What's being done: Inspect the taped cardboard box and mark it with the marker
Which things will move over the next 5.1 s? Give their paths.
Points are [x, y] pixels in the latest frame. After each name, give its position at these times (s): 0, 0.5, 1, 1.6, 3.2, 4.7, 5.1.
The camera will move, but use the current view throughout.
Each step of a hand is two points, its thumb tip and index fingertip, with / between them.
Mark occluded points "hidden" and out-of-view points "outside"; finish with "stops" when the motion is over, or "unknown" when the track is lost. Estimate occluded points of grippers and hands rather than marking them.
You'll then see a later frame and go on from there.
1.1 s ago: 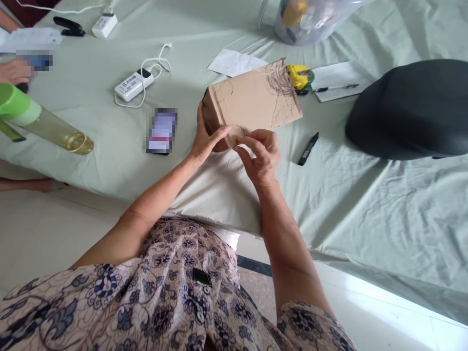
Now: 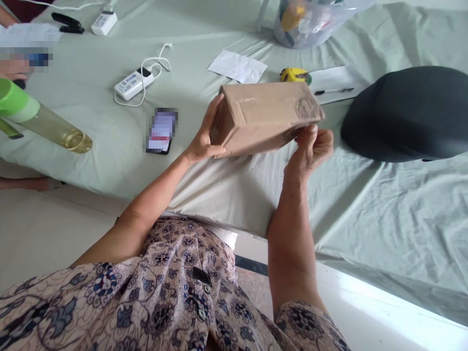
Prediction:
taped cardboard box: [265, 118] [273, 111] [269, 106] [272, 120] [253, 110] [257, 113] [256, 108]
left hand: [226, 146]/[226, 98] [231, 151]/[238, 112] [236, 151]/[239, 114] [226, 150]/[227, 99] unknown
right hand: [314, 127]/[302, 139] [281, 136]/[323, 111] [246, 146]/[275, 116] unknown

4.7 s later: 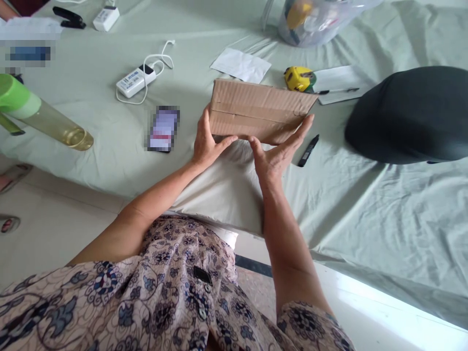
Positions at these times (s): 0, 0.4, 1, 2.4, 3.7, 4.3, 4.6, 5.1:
taped cardboard box: [261, 112] [260, 107] [259, 107] [253, 102] [257, 93] [255, 99] [246, 94] [248, 96]
left hand: [237, 139]/[207, 101] [233, 132]/[203, 98] [212, 116]/[210, 112] [220, 126]/[205, 101] [251, 147]/[252, 128] [234, 130]/[235, 110] [222, 119]/[220, 98] [212, 109]/[209, 99]

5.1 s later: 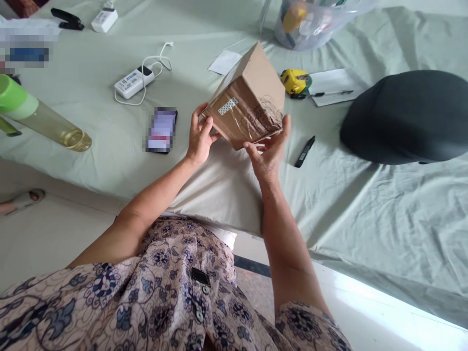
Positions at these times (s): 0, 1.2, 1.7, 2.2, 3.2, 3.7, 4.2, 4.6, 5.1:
taped cardboard box: [245, 98] [252, 109] [259, 109] [266, 93] [265, 113] [267, 109] [275, 106] [272, 103] [264, 102]
left hand: [209, 110]/[206, 100] [195, 104]/[206, 104] [198, 112]/[206, 112] [206, 119]/[213, 125] [239, 132]/[236, 112] [233, 136]/[241, 118] [223, 138]/[222, 119] [226, 137]/[218, 120] [232, 133]/[212, 106]
right hand: [241, 144]/[285, 113] [290, 131]/[301, 116] [308, 128]/[290, 130] [287, 130]/[301, 106] [287, 133]/[292, 119] [249, 138]/[258, 120] [292, 135]/[325, 112] [266, 142]/[301, 119] [276, 135]/[322, 114]

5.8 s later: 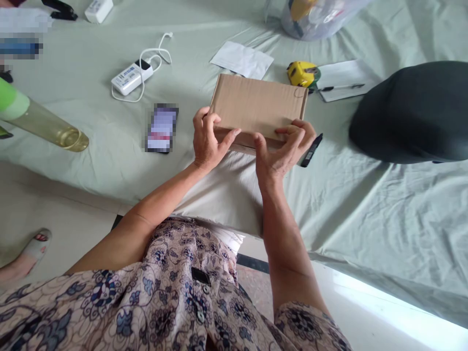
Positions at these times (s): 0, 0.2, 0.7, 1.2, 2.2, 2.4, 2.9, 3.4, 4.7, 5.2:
taped cardboard box: [257, 112] [255, 114] [256, 110] [251, 105] [242, 106] [241, 102] [254, 103] [266, 111] [249, 101] [259, 105]
left hand: [238, 130]/[221, 116] [222, 121]/[220, 114] [210, 116]/[211, 112] [218, 123]/[209, 113] [213, 121]/[192, 103] [219, 125]/[212, 101] [237, 141]/[245, 117] [238, 141]/[247, 125] [224, 128]/[227, 106] [227, 133]/[235, 109]
right hand: [252, 135]/[273, 129] [282, 132]/[287, 125] [285, 131]/[288, 128] [262, 145]/[281, 121] [252, 141]/[259, 146] [230, 153]/[230, 151] [258, 144]/[296, 111] [285, 134]/[311, 112] [249, 148]/[258, 138] [263, 139]/[290, 110]

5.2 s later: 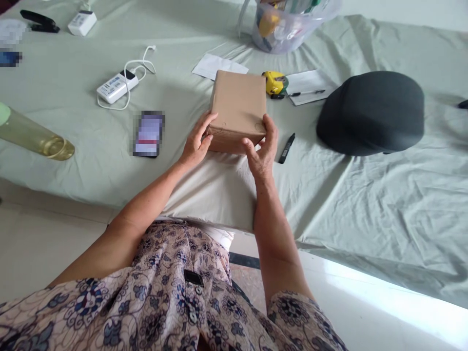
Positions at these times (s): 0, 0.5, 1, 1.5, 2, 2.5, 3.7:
taped cardboard box: [237, 110] [237, 110] [236, 109] [232, 107] [226, 104] stops
black marker: [287, 148] [287, 148] [281, 140] [278, 134] [286, 139] [254, 151] [273, 138]
left hand: [210, 136]/[216, 114] [213, 139]/[215, 115] [212, 137]/[213, 113] [207, 130]/[203, 110] [204, 128]/[200, 107] [205, 128]/[200, 107] [184, 117]/[179, 100]
right hand: [243, 140]/[263, 114] [253, 135]/[258, 117] [277, 128]/[277, 119] [271, 144]/[266, 137] [274, 135]/[270, 132] [239, 142]/[239, 148] [257, 144]/[265, 136]

